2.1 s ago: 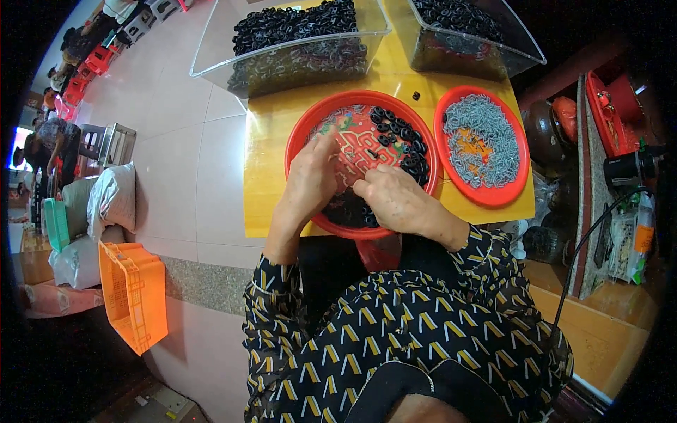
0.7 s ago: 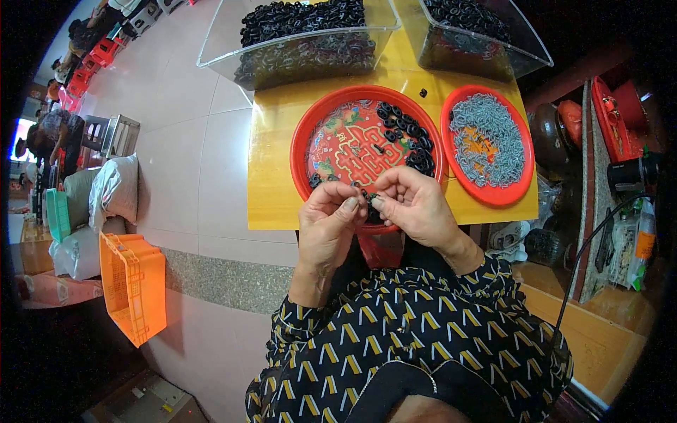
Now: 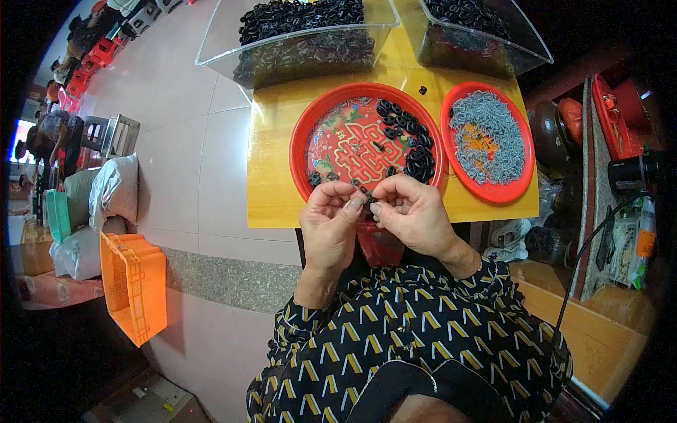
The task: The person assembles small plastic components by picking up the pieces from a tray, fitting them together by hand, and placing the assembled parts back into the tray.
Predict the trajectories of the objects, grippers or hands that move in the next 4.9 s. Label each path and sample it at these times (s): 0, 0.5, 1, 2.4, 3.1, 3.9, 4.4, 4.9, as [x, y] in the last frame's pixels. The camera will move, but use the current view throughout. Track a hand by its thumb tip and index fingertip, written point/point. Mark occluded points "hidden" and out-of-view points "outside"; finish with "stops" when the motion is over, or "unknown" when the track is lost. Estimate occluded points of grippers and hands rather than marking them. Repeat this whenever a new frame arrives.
small black plastic insert: [370, 199] [373, 203] [383, 194] [413, 187] [378, 199] [381, 182] [382, 199] [377, 204]
black oval plastic buckle: hidden hidden hidden [371, 187] [358, 197] [369, 209] stops
left hand: [357, 200]/[349, 187] [365, 205]/[358, 196] [368, 199]/[369, 188] [374, 189]/[369, 178] [361, 204]/[355, 188] [370, 222]/[366, 206] [363, 221]/[355, 196] [368, 222]/[359, 198]
right hand: [374, 207]/[375, 200] [378, 209]/[377, 206] [387, 196]/[385, 190] [418, 190]/[418, 188] [384, 205]/[381, 194] [387, 186]/[384, 177] [387, 201]/[384, 194] [380, 210]/[382, 201]

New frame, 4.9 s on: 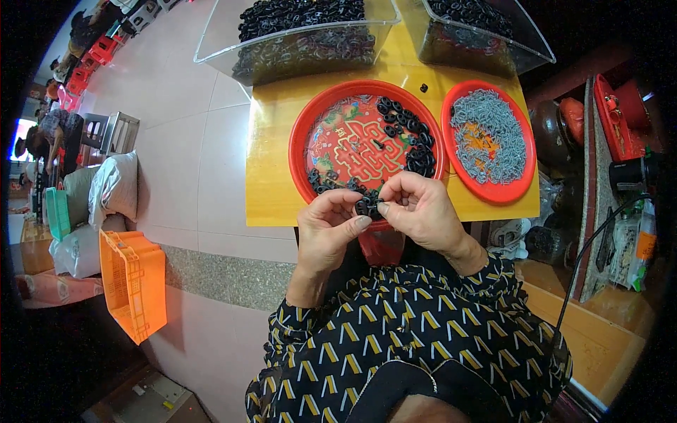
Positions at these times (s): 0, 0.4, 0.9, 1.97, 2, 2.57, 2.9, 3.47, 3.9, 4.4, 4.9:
small black plastic insert: [378, 203] [378, 207] [375, 209] [377, 218] [377, 218] [374, 211] [369, 207] [371, 210] hidden hidden hidden
black oval plastic buckle: [364, 207] [365, 210] [369, 211] [374, 219] [374, 219] [371, 211] [366, 207] [369, 210] hidden hidden hidden
left hand: [368, 221]/[359, 197] [371, 223]/[361, 198] [375, 223]/[367, 201] [375, 228]/[373, 210] [376, 228]/[373, 210] [374, 223]/[368, 201] [368, 220]/[362, 196] [370, 221]/[368, 200] [368, 225]/[367, 208] [368, 236]/[367, 227] [372, 237]/[371, 227]
right hand: [380, 209]/[382, 200] [383, 213]/[385, 204] [380, 214]/[382, 205] [383, 219]/[383, 212] [383, 218]/[383, 212] [383, 209]/[379, 206] [387, 204]/[381, 205] [379, 204]/[380, 208] [420, 151]/[420, 149] [413, 155]/[412, 148] [371, 194]/[365, 186]

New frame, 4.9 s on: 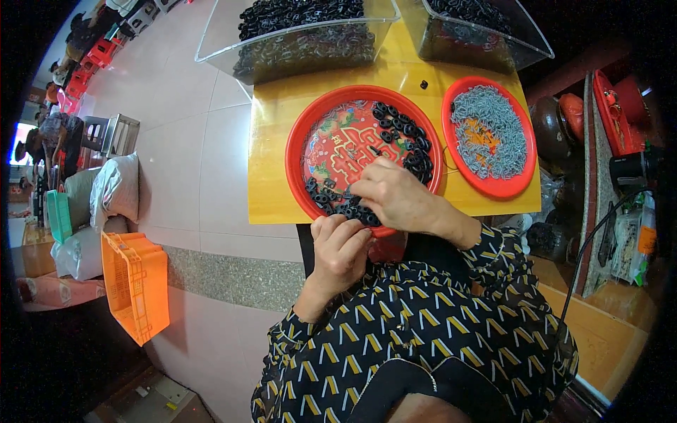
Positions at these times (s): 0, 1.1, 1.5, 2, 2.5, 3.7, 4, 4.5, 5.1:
small black plastic insert: hidden hidden hidden [383, 187] [383, 183] [366, 209] [366, 210] [372, 202] [406, 188]
left hand: [369, 242]/[368, 232] [349, 144]/[353, 137] [349, 148]/[348, 144] [327, 159]/[331, 156] [345, 188]/[347, 185] [353, 210]/[345, 188] [357, 213]/[351, 194] [357, 202]/[358, 187] [359, 215]/[365, 201]
right hand: [368, 199]/[362, 191] [399, 179]/[400, 170] [399, 182]/[393, 173] [392, 188]/[384, 183] [386, 187]/[381, 179] [372, 213]/[368, 203] [372, 214]/[369, 207] [378, 205]/[374, 196] [409, 191]/[405, 182]

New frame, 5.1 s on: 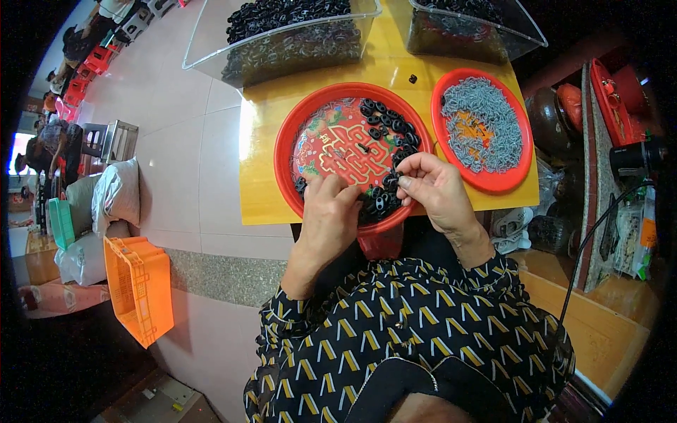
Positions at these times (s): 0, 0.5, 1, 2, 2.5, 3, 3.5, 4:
small black plastic insert: [399, 176] [383, 190] [375, 193] [371, 193] [367, 198] [366, 203] [365, 210] [360, 200]
black oval plastic buckle: hidden hidden [360, 193] [354, 199] [360, 201] [363, 203] [364, 210] [359, 200]
left hand: [354, 205]/[359, 191] [356, 202]/[352, 192] [362, 199]/[356, 181] [353, 208]/[352, 186] [361, 213]/[360, 188] [360, 210]/[362, 191] [364, 214]/[367, 196] [355, 209]/[355, 186]
right hand: [402, 179]/[398, 170] [389, 190]/[384, 183] [380, 195]/[373, 187] [373, 196]/[372, 191] [371, 202]/[372, 197] [373, 202]/[372, 195] [370, 210]/[369, 202] [379, 194]/[374, 193]

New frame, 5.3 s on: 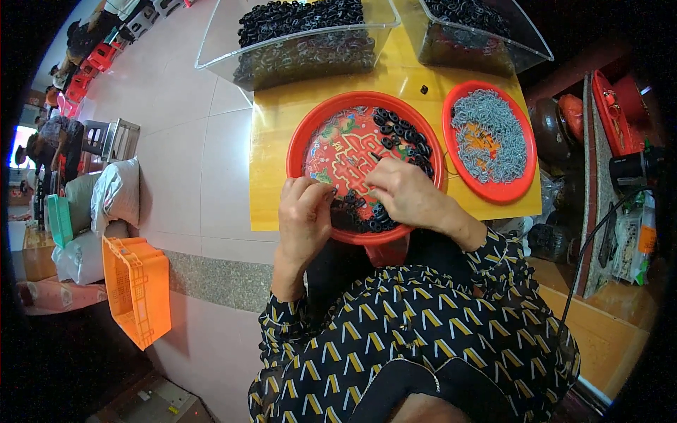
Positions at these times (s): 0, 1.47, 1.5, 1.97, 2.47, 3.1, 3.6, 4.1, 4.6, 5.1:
left hand: [327, 195]/[329, 189] [356, 169]/[357, 162] [356, 172]/[359, 164] [356, 203]/[356, 199] [363, 203]/[361, 195] [359, 205]/[353, 187] [367, 210]/[361, 195] [370, 206]/[363, 185] [376, 208]/[371, 210] [374, 199]/[374, 192]
right hand: [375, 192]/[374, 184] [394, 196]/[389, 191] [394, 196]/[388, 192] [388, 194]/[378, 190] [377, 202]/[374, 194] [378, 206]/[378, 204] [379, 208]/[378, 208] [386, 199]/[383, 198] [386, 209]/[385, 206] [386, 196]/[385, 193]

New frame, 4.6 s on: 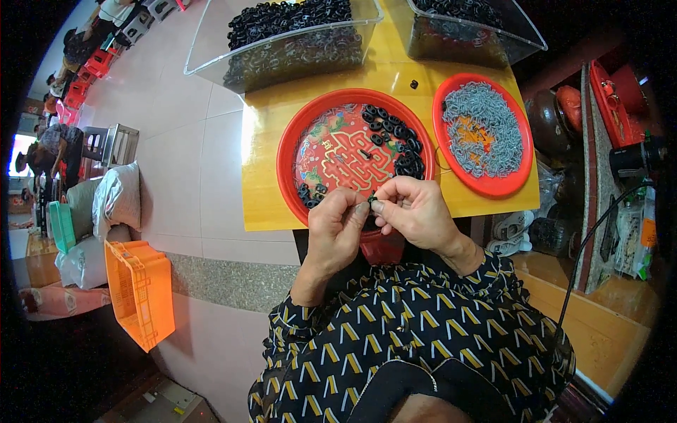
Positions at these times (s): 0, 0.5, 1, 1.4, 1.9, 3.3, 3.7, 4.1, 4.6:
small black plastic insert: [372, 199] [373, 190] [398, 181] [400, 182] [389, 189] [369, 198] [370, 195] [364, 200] [371, 196]
left hand: [366, 205]/[361, 207] [363, 196]/[364, 190] [339, 206]/[339, 194] [376, 214]/[380, 199] [350, 199]/[347, 189] [352, 203]/[347, 191] [360, 216]/[360, 201] [353, 207]/[348, 194] [347, 210]/[342, 190]
right hand: [375, 206]/[375, 203] [375, 193]/[375, 190] [401, 185]/[400, 177] [404, 186]/[402, 181] [393, 191]/[392, 186] [375, 199]/[371, 196] [376, 197]/[371, 189] [372, 198]/[364, 190] [379, 195]/[376, 188]

